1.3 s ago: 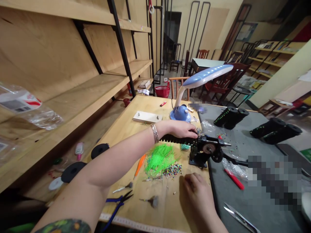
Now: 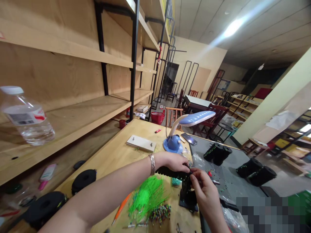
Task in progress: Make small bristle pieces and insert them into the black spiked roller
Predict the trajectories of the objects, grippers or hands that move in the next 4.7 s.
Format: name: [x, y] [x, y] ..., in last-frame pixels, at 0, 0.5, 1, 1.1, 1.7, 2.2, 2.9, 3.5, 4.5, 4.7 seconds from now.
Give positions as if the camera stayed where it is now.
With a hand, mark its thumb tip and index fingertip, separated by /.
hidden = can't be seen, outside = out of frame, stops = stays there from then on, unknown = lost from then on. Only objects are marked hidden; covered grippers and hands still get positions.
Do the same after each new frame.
left hand: [190, 172]/[188, 171] [190, 173]/[188, 169] [190, 172]/[189, 170] [190, 172]/[188, 170] [190, 172]/[188, 169] [190, 171]/[188, 168] [189, 172]/[187, 169] [189, 172]/[187, 170] [193, 179]/[188, 169] [191, 178]/[187, 169]
right hand: [192, 174]/[191, 180] [190, 173]/[190, 177] [189, 173]/[189, 177] [189, 173]/[189, 177] [188, 172]/[187, 175] [187, 173]/[187, 177] [189, 174]/[189, 174] [190, 176]/[189, 180] [187, 178]/[185, 177] [187, 178]/[185, 178]

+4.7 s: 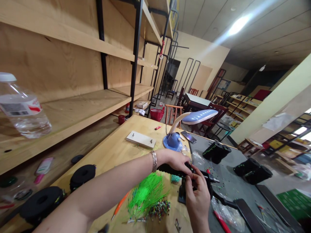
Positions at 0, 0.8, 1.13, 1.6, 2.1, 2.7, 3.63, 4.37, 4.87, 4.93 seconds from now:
left hand: [193, 176]/[188, 167] [197, 166]/[192, 164] [182, 170]/[179, 172] [178, 173]/[179, 168] [191, 163]/[190, 167] [191, 174]/[186, 178] outside unknown
right hand: [188, 176]/[187, 176] [191, 187]/[189, 186] [184, 201]/[181, 194] [180, 197]/[177, 189] [196, 175]/[192, 164] [196, 179]/[190, 181] unknown

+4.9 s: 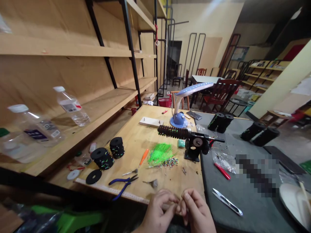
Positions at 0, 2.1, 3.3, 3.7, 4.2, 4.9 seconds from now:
small orange bristle piece: [155, 167] [155, 163] [172, 195] [169, 191] [168, 187] [167, 187]
left hand: [177, 202]/[180, 207] [154, 166]/[158, 166] [177, 196]/[173, 201] [174, 191]/[171, 196] [172, 188]/[170, 192] [172, 189]/[170, 192]
right hand: [186, 193]/[182, 202] [185, 196]/[182, 202] [178, 193]/[176, 201] [176, 193]/[175, 201] [173, 191]/[174, 202] [172, 190]/[174, 201]

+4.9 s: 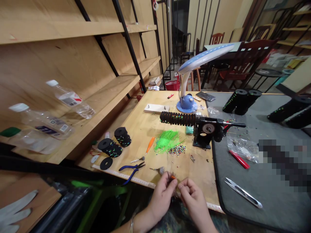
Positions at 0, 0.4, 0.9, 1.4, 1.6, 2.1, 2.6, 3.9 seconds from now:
small orange bristle piece: [173, 177] [173, 178] [175, 182] [174, 183] [172, 182] [168, 175] [165, 174] [162, 179]
left hand: [178, 179]/[176, 181] [177, 180]/[176, 182] [179, 184]/[175, 187] [178, 185]/[175, 187] [180, 184]/[176, 185] [175, 177]/[174, 177] [174, 174]/[170, 171] [173, 178]/[169, 185]
right hand: [177, 182]/[181, 191] [177, 181]/[180, 190] [180, 180]/[180, 185] [182, 178]/[184, 185] [180, 179]/[181, 185] [177, 183]/[179, 190] [181, 185]/[183, 189] [188, 180]/[183, 177]

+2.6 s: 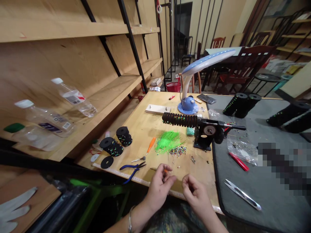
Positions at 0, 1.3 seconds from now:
left hand: [176, 174]/[171, 171] [175, 177]/[170, 185]
right hand: [182, 185]/[184, 189] [190, 180]/[184, 177]

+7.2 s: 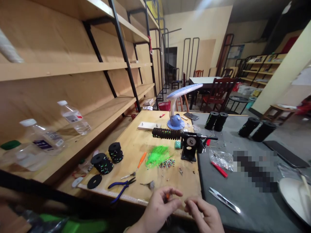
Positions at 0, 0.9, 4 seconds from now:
small orange bristle piece: [168, 195] [170, 189] [144, 167]
small gray bristle piece with white stem: [130, 175] [130, 175] [149, 181]
left hand: [183, 199]/[181, 195] [182, 187]/[181, 195] [152, 186]/[149, 188]
right hand: [189, 203]/[186, 212] [185, 188]/[180, 176] [173, 195]/[173, 199]

